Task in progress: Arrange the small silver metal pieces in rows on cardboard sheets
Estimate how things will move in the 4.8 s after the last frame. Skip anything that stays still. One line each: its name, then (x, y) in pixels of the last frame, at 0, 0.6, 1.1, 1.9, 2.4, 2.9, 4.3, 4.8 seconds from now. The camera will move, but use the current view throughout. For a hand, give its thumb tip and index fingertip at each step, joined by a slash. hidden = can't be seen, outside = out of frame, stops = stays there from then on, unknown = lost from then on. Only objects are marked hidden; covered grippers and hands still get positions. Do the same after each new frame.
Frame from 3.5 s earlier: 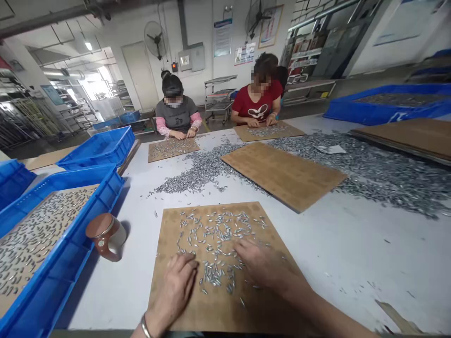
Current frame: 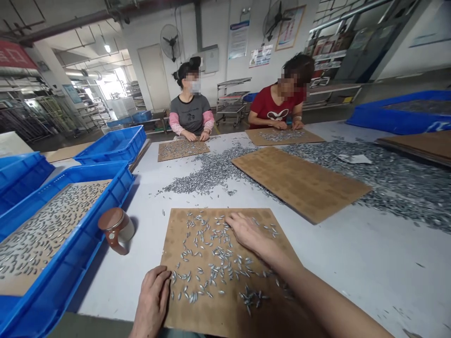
small silver metal pieces: (220, 255) (234, 255) (229, 246) (229, 246) (234, 251) (236, 248) (246, 246) (247, 248)
left hand: (167, 283)/(172, 276) (186, 286)/(193, 277) (190, 206)/(189, 206) (183, 210)/(186, 213) (174, 225)/(177, 227) (174, 227)/(177, 228) (208, 291)/(212, 299) (202, 288)/(206, 295)
right hand: (239, 226)/(228, 226) (229, 212)/(226, 216) (208, 198)/(207, 200) (228, 196)/(225, 195) (226, 211)/(222, 210) (197, 240)/(193, 242) (256, 295)/(249, 302) (248, 283)/(246, 291)

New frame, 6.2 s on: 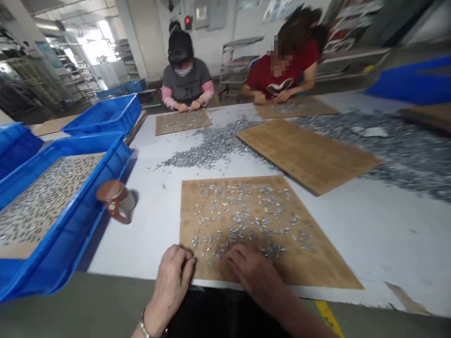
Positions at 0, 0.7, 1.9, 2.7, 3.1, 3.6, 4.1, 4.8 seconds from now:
left hand: (192, 258)/(194, 264) (200, 259)/(202, 262) (202, 255)/(205, 259) (207, 248)/(209, 256) (204, 249)/(206, 254) (187, 250)/(192, 251) (189, 249)/(193, 251) (194, 247)/(195, 253)

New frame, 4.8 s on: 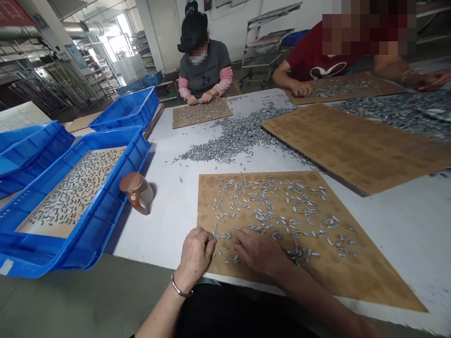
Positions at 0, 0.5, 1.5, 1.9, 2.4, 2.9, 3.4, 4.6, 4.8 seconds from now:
left hand: (213, 240)/(213, 247) (211, 242)/(214, 249) (203, 238)/(208, 239) (209, 235)/(212, 241) (203, 236)/(206, 242) (201, 231)/(203, 236) (214, 231)/(215, 238) (210, 221)/(210, 226) (207, 219)/(207, 225)
right hand: (239, 243)/(241, 248) (239, 251)/(239, 258) (221, 235)/(222, 241) (222, 232)/(223, 238) (216, 232)/(215, 236) (225, 227)/(224, 232) (234, 230)/(233, 237) (228, 227)/(230, 233) (228, 225)/(229, 231)

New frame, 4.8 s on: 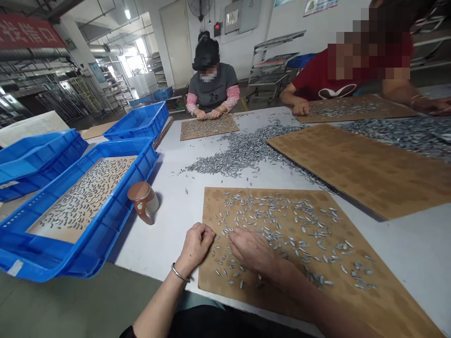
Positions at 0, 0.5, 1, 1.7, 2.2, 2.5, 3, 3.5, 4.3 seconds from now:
left hand: (212, 233)/(212, 239) (210, 232)/(211, 237) (211, 232)/(211, 238) (212, 231)/(212, 236) (211, 232)/(211, 237) (209, 229)/(210, 234) (220, 231)/(223, 234) (218, 231)/(221, 235) (211, 229)/(214, 234)
right hand: (233, 241)/(235, 248) (231, 241)/(232, 248) (236, 245)/(237, 254) (239, 244)/(242, 253) (234, 255)/(235, 262) (254, 234)/(257, 246) (243, 227)/(242, 233) (244, 230)/(244, 235) (235, 229)/(237, 236)

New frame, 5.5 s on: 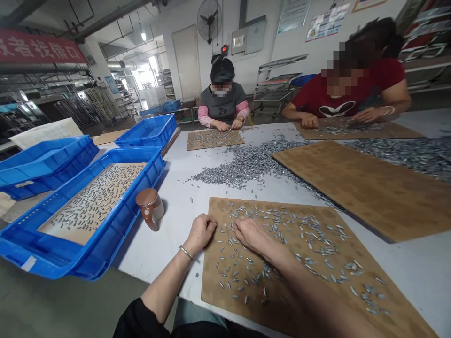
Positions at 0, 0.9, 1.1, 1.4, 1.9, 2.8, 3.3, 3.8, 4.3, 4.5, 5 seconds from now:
left hand: (213, 223)/(217, 226) (218, 218)/(221, 222) (214, 217)/(219, 216) (213, 221)/(217, 224) (220, 231)/(221, 232) (217, 221)/(218, 227) (226, 238)/(226, 242) (228, 241)/(229, 247) (222, 223)/(218, 226) stops
right hand: (237, 229)/(238, 233) (230, 217)/(231, 223) (231, 218)/(233, 224) (227, 223)/(231, 228) (231, 226)/(234, 231) (250, 239)/(252, 249) (243, 237)/(244, 246) (259, 241)/(259, 247) (259, 243)/(253, 249) (253, 235)/(254, 243) (232, 246)/(236, 255)

